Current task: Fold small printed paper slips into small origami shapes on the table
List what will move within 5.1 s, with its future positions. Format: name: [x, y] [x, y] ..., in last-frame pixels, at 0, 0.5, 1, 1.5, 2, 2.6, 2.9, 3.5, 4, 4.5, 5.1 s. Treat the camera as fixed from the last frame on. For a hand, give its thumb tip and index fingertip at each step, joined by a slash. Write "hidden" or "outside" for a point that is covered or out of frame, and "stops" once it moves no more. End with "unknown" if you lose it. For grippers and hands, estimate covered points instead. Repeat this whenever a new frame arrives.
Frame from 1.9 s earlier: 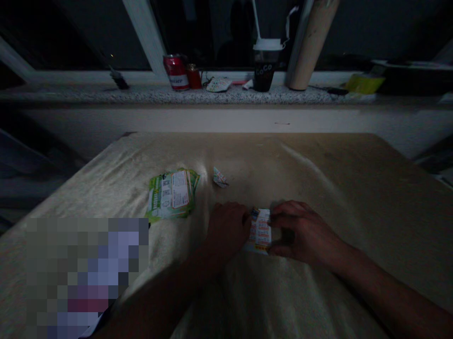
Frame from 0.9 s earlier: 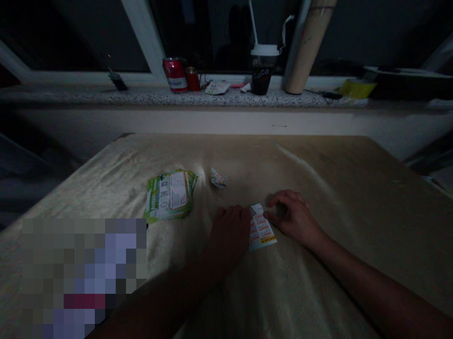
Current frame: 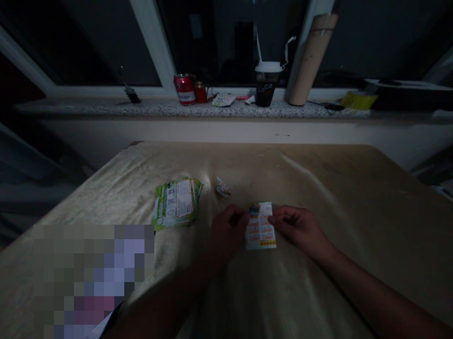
small white printed paper slip: [260, 226] [264, 222] [261, 219] [268, 218] [267, 224] [267, 235] [268, 236] [264, 226] [271, 227] [268, 215] [270, 218]
left hand: [249, 214]/[248, 218] [252, 215]/[253, 220] [250, 214]/[249, 218] [251, 221]/[253, 221] [257, 223]/[257, 225] [253, 218]/[257, 223] [254, 220]/[256, 225] [250, 216]/[253, 216] [260, 238]/[269, 224] [259, 234]/[266, 226] [256, 226]/[266, 235]
right hand: [269, 219]/[267, 220] [275, 221]/[273, 222] [277, 226]/[272, 214] [278, 221]/[276, 220] [277, 221]/[274, 219] [273, 228]/[267, 222] [274, 228]/[268, 221] [278, 232]/[270, 224] [283, 232]/[276, 223] [284, 229]/[277, 226] [284, 225]/[274, 227]

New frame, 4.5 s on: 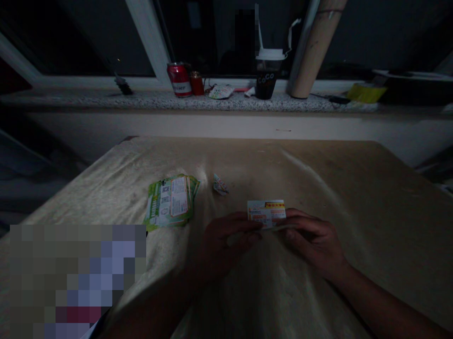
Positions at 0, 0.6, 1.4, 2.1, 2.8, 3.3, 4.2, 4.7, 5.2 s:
small white printed paper slip: [267, 217] [269, 219] [273, 247] [268, 253] [267, 248] [266, 232] [267, 225] [269, 233] [261, 225]
left hand: [257, 237]/[265, 228] [253, 227]/[264, 238] [253, 241]/[254, 230] [260, 237]/[261, 239] [259, 238]/[259, 243] [246, 221]/[243, 225] [262, 231]/[262, 228] [263, 232]/[268, 228] [256, 224]/[261, 222]
right hand: [283, 232]/[277, 229] [284, 227]/[273, 229] [270, 232]/[267, 214] [267, 233]/[261, 230] [274, 227]/[270, 223] [277, 229]/[277, 233] [278, 219]/[277, 221] [279, 227]/[275, 227] [280, 233]/[274, 217]

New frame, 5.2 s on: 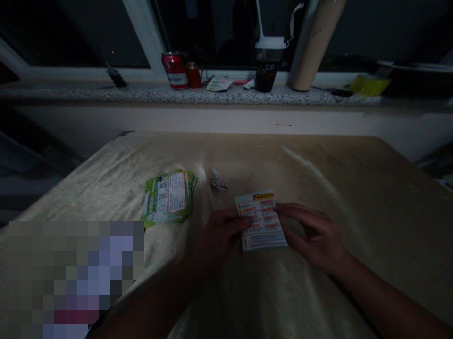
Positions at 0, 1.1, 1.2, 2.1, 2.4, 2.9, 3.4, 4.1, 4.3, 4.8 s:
small white printed paper slip: [260, 220] [276, 219] [276, 221] [264, 248] [263, 242] [266, 237] stops
left hand: [255, 220]/[261, 218] [263, 239]/[272, 238] [256, 232]/[259, 244] [269, 242]/[276, 240] [266, 236]/[270, 237] [263, 230]/[270, 227] [262, 232]/[265, 231] [263, 233]/[267, 232] [262, 234]/[266, 233] [260, 232]/[260, 227]
right hand: [280, 228]/[274, 212] [293, 222]/[289, 232] [294, 221]/[291, 233] [274, 245]/[266, 244] [274, 245]/[266, 242] [274, 235]/[273, 230] [276, 234]/[274, 232] stops

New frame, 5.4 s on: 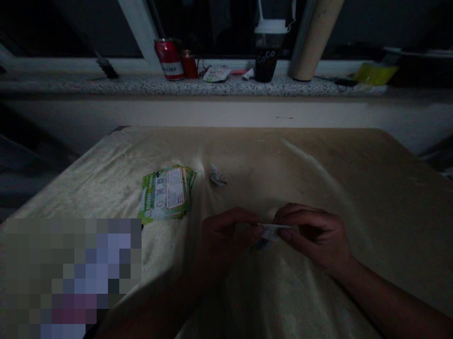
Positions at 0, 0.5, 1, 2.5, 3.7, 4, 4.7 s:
small white printed paper slip: [268, 234] [275, 234] [273, 239] [271, 233] [262, 230] [264, 228] [255, 230]
left hand: [261, 231]/[261, 226] [269, 238]/[272, 237] [271, 244]/[276, 241] [261, 231]/[266, 232] [255, 215]/[252, 217] [254, 211]/[252, 214] [250, 214]/[249, 219]
right hand: [280, 234]/[277, 231] [279, 237]/[277, 234] [279, 240]/[275, 243] [283, 234]/[279, 234] [271, 222]/[270, 237] [271, 218]/[270, 234] [263, 220]/[262, 218]

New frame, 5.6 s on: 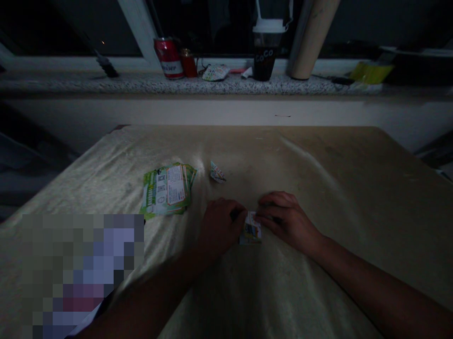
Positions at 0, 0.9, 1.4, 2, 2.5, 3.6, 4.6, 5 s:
small white printed paper slip: [251, 228] [249, 227] [263, 218] [259, 224] [258, 224] [260, 221] [265, 203] [261, 203]
left hand: [244, 213]/[244, 215] [244, 208]/[246, 213] [257, 204]/[259, 207] [251, 210]/[253, 205] [254, 213]/[252, 217] [253, 204]/[254, 207] [269, 220]/[272, 216] [270, 219]/[273, 216]
right hand: [258, 221]/[257, 218] [259, 218]/[257, 216] [277, 188]/[274, 196] [264, 215]/[262, 214] [264, 219]/[262, 215] [271, 235]/[263, 208] [275, 221]/[278, 228] [275, 219]/[277, 222]

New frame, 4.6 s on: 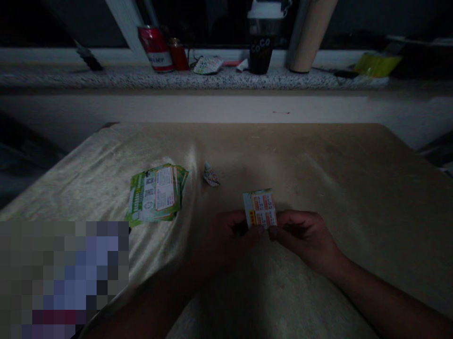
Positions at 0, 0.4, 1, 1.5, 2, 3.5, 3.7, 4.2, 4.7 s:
small white printed paper slip: [260, 210] [255, 210] [268, 226] [269, 230] [269, 228] [268, 221] [269, 223] [265, 225] [260, 257]
left hand: [264, 230]/[268, 224] [265, 228]/[268, 224] [263, 229]/[264, 228] [264, 234]/[266, 235] [266, 229]/[265, 236] [252, 221]/[258, 224] [255, 223]/[259, 223] [254, 221]/[256, 215] [262, 238]/[269, 226]
right hand: [270, 231]/[273, 238] [269, 229]/[273, 232] [274, 234]/[273, 232] [275, 237]/[273, 235] [274, 238]/[272, 240] [287, 227]/[283, 233] [288, 223]/[286, 229] [285, 219]/[287, 222] [276, 249]/[265, 247]

